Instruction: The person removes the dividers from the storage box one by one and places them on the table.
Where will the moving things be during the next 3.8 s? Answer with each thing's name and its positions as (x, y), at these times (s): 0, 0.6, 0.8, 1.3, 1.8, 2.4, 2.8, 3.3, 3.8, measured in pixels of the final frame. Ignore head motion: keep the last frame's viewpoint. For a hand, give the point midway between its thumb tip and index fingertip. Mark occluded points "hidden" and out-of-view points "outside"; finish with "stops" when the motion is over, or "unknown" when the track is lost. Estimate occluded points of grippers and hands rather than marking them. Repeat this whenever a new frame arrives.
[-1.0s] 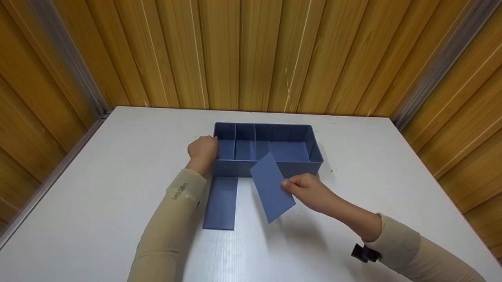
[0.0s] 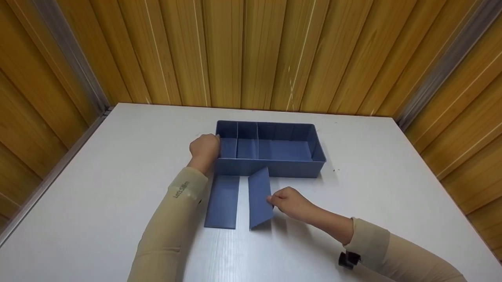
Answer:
blue plastic divider: (260, 197) (255, 200) (252, 200) stops
right hand: (278, 205) (275, 211) (273, 211) (272, 213) (272, 216) (272, 216) (272, 216) (274, 201) (278, 158)

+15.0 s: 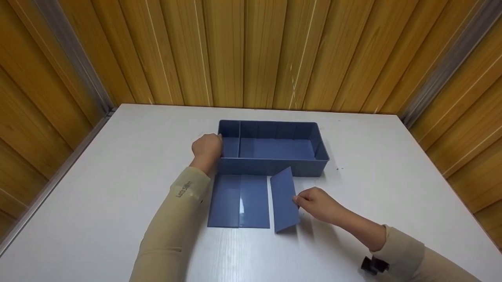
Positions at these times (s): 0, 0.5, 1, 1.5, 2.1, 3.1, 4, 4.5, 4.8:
right hand: (302, 208) (304, 207) (304, 208) (304, 214) (304, 216) (295, 183) (255, 145) (247, 147) (244, 149)

